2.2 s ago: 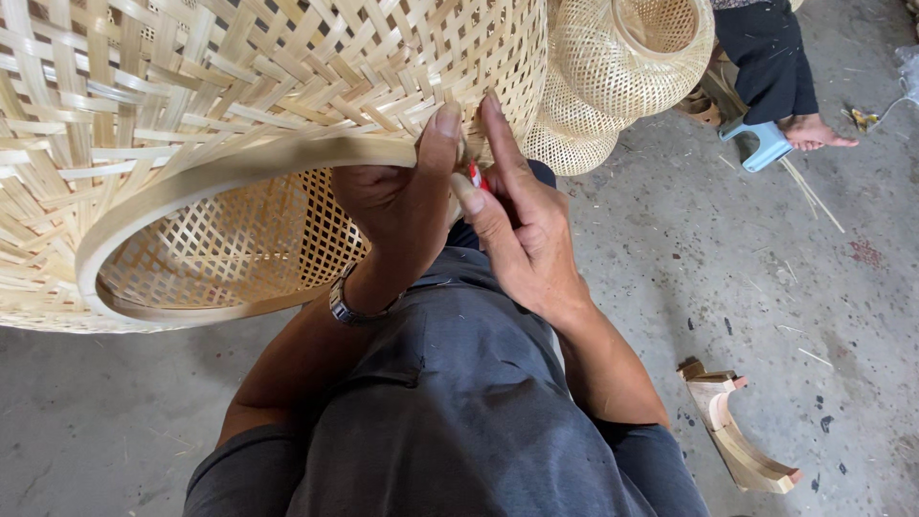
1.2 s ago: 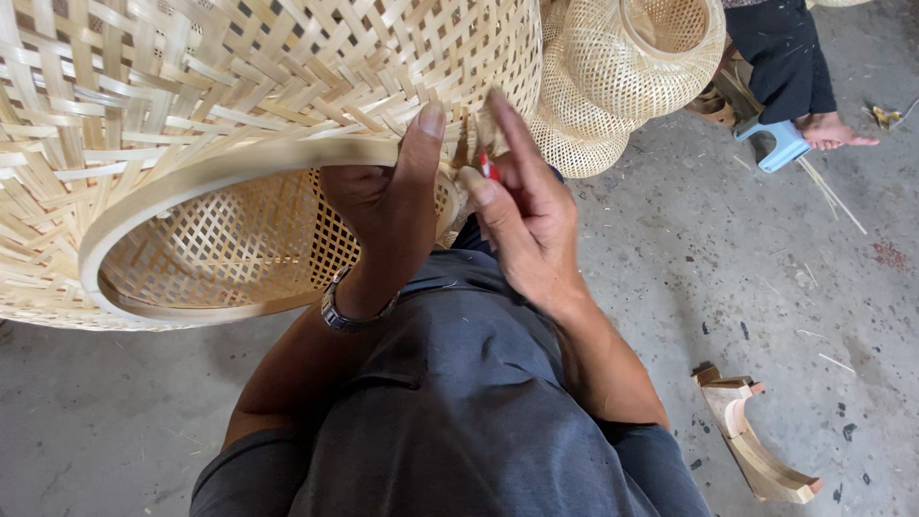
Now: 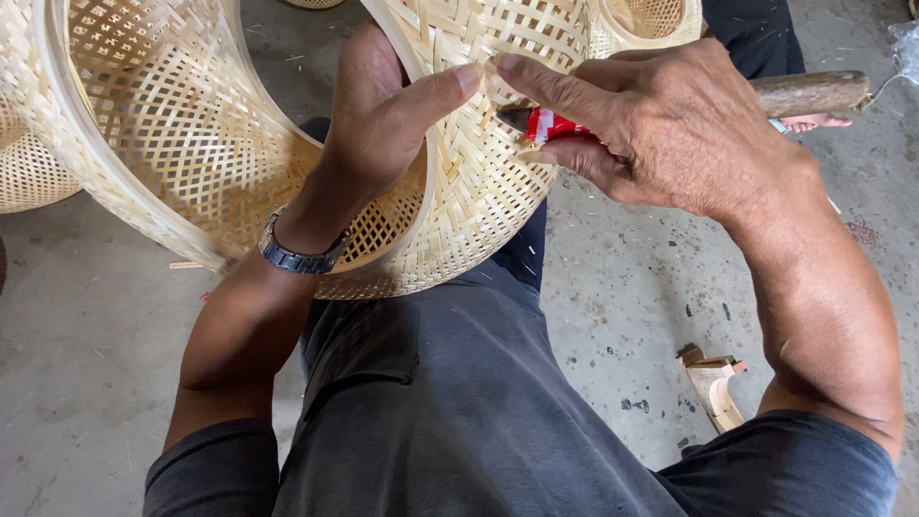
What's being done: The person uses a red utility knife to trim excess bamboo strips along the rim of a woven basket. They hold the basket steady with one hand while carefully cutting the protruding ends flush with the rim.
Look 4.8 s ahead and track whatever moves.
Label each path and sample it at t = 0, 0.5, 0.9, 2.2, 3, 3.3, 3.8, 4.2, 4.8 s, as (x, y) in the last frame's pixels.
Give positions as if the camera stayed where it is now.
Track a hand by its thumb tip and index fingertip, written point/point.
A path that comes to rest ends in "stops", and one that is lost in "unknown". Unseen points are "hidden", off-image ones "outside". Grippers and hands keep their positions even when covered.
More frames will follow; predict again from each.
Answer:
large woven bamboo basket: (294, 136) (293, 133) (288, 131) (250, 110) (284, 119) stops
red knife with wooden handle: (553, 126) (550, 127) (560, 113) (589, 104) (505, 155) (499, 158) (506, 154) (503, 157) (503, 164)
left hand: (467, 76)/(497, 50) (470, 82)/(489, 58) (466, 80)/(489, 54) (435, 50)/(449, 43) (443, 112)/(416, 94) (443, 116)/(410, 90) (445, 121)/(413, 93) (442, 122)/(409, 98) (447, 127)/(415, 102)
right hand: (542, 167)/(504, 63) (542, 167)/(500, 76) (533, 136)/(485, 107) (581, 107)/(591, 75) (505, 172)/(515, 139) (500, 173)/(508, 143) (509, 169)/(519, 143) (505, 169)/(519, 134) (507, 179)/(513, 144)

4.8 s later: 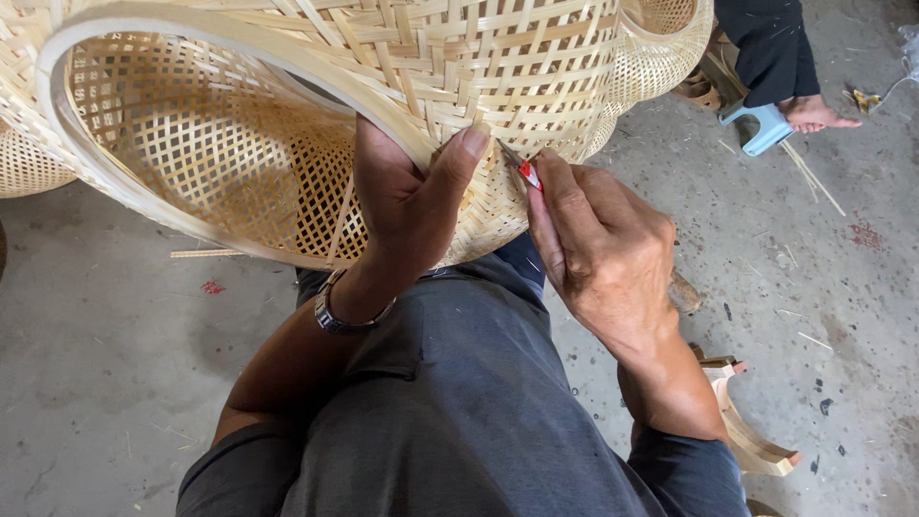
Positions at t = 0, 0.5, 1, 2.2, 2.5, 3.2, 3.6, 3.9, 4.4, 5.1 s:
red knife with wooden handle: (530, 175) (527, 174) (532, 184) (531, 175) (555, 189) (527, 177) (629, 136) (560, 197) (541, 203) (541, 187)
left hand: (472, 133)/(439, 104) (468, 136)/(426, 90) (469, 144)/(432, 102) (468, 134)/(440, 107) (460, 133)/(434, 88) (458, 124)/(436, 98) (460, 136)/(441, 118) (464, 123)/(431, 91) (464, 117)/(423, 68) (470, 126)/(430, 78)
right hand: (532, 190)/(543, 155) (530, 188)/(547, 148) (527, 199)/(546, 163) (536, 184)/(550, 148) (548, 194)/(561, 163) (529, 197)/(545, 160) (627, 141)/(621, 122) (549, 199)/(557, 181) (519, 211)/(545, 157) (540, 203)/(551, 175)

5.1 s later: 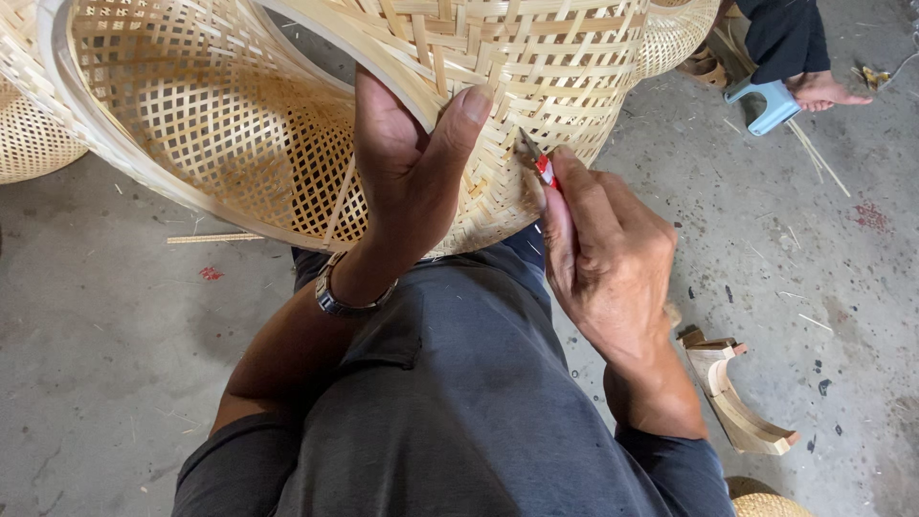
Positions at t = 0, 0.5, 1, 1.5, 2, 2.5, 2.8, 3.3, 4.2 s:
large woven bamboo basket: (313, 103) (313, 98) (312, 97) (323, 98) (332, 106) (332, 102) (332, 100) (324, 100) (276, 83)
red knife with wooden handle: (547, 171) (537, 165) (564, 186) (605, 141) (598, 138) (576, 137) (610, 118) (594, 112) (509, 116)
left hand: (475, 106)/(434, 54) (471, 101)/(431, 57) (472, 110)/(443, 64) (476, 71)/(455, 18) (493, 85)/(474, 32) (491, 87)/(475, 32) (490, 90)/(471, 32) (486, 66)/(467, 17) (455, 64)/(462, 85)
right hand: (545, 188)/(558, 158) (534, 180)/(558, 136) (547, 195)/(558, 167) (585, 168)/(604, 99) (572, 175)/(551, 83) (587, 165)/(554, 108) (582, 149)/(537, 117) (587, 121)/(528, 56) (514, 135)/(547, 45)

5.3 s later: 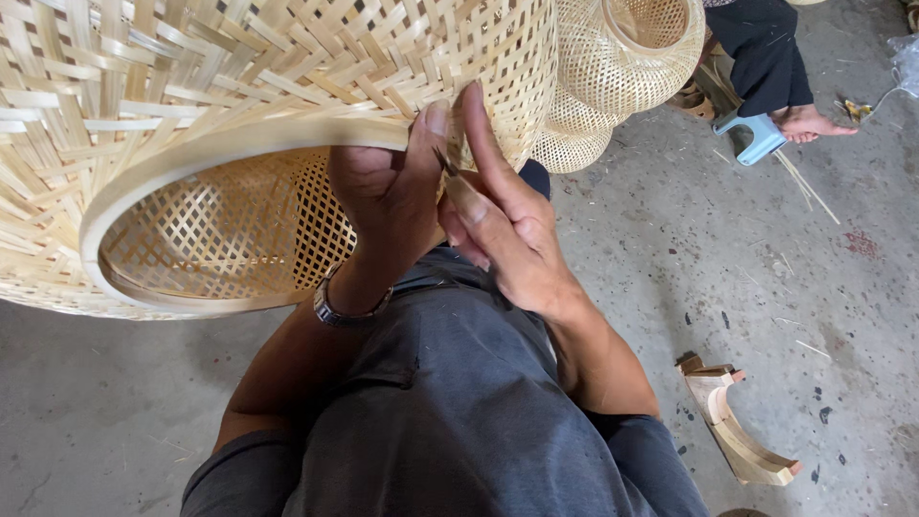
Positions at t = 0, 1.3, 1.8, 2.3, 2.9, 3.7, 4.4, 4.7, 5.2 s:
large woven bamboo basket: (266, 129) (266, 125) (284, 127) (298, 129) (306, 132) (308, 133) (306, 129) stops
red knife with wooden handle: (451, 169) (489, 129) (637, 180) (586, 183) (562, 191) (538, 193) (542, 177) (543, 173) (527, 189)
left hand: (424, 127)/(436, 135) (452, 105)/(451, 89) (436, 89)/(426, 83) (472, 121)/(450, 90) (479, 142)/(462, 117) (473, 157)/(472, 151) (477, 156)/(476, 156) (474, 156)/(469, 146) (479, 165)/(473, 145)
right hand: (472, 194)/(487, 105) (489, 142)/(497, 92) (630, 178)/(645, 157) (558, 194)/(581, 156) (525, 210)/(559, 148) (536, 212)/(540, 193) (544, 200)/(554, 193) (548, 197)/(560, 182) (526, 205)/(545, 175)

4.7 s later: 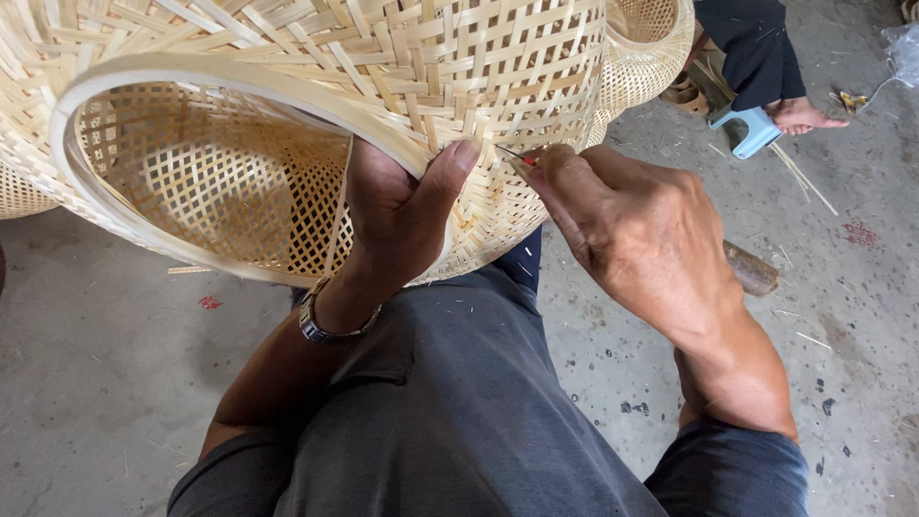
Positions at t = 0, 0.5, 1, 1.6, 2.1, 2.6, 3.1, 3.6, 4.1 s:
red knife with wooden handle: (533, 164) (517, 180) (521, 185) (517, 174) (526, 156) (524, 145) (536, 175) (515, 171) (512, 163)
left hand: (464, 149)/(458, 139) (469, 157)/(462, 138) (466, 161)/(464, 161) (473, 165)/(473, 160) (474, 165)/(460, 137) (472, 152)/(442, 123) (449, 150)/(432, 182) (450, 140)/(444, 141) (447, 138)/(442, 140)
right hand: (539, 187)/(550, 172) (517, 196)/(534, 165) (515, 197)/(528, 173) (513, 191)/(529, 169) (523, 179)/(541, 164) (523, 156)/(538, 160) (537, 185)/(547, 178) (514, 184)/(529, 168) (505, 177)/(535, 152)

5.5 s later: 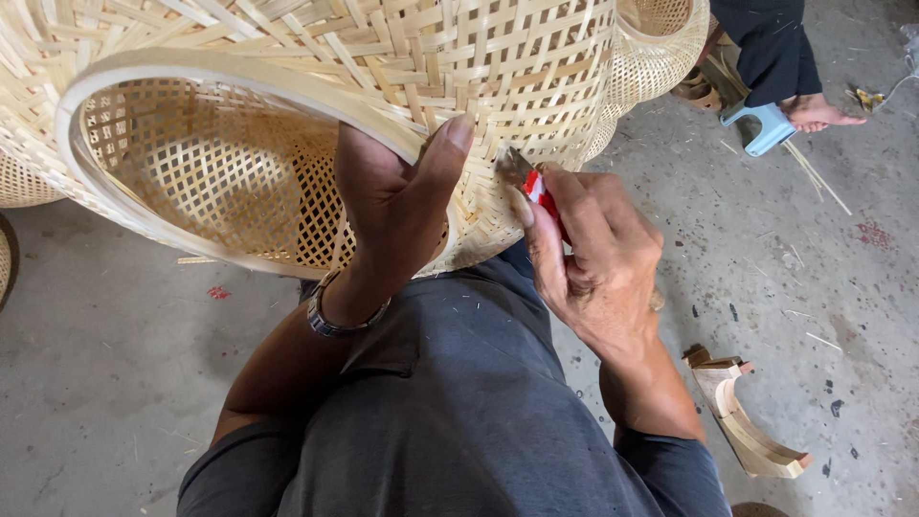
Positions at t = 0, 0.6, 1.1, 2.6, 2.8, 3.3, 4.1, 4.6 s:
red knife with wooden handle: (540, 192) (566, 210) (572, 193) (571, 205) (571, 198) (562, 193) (561, 177) (573, 179)
left hand: (460, 126)/(437, 109) (466, 136)/(448, 126) (460, 139)/(436, 122) (473, 167)/(451, 137) (479, 169)/(440, 131) (483, 169)/(451, 127) (467, 165)/(439, 138) (446, 128)/(437, 118)
right hand: (529, 195)/(543, 171) (528, 208)/(541, 180) (497, 186)/(524, 154) (526, 191)/(525, 149) (520, 186)/(522, 148) (510, 186)/(519, 155) (516, 174)/(528, 139) (568, 187)/(568, 129)

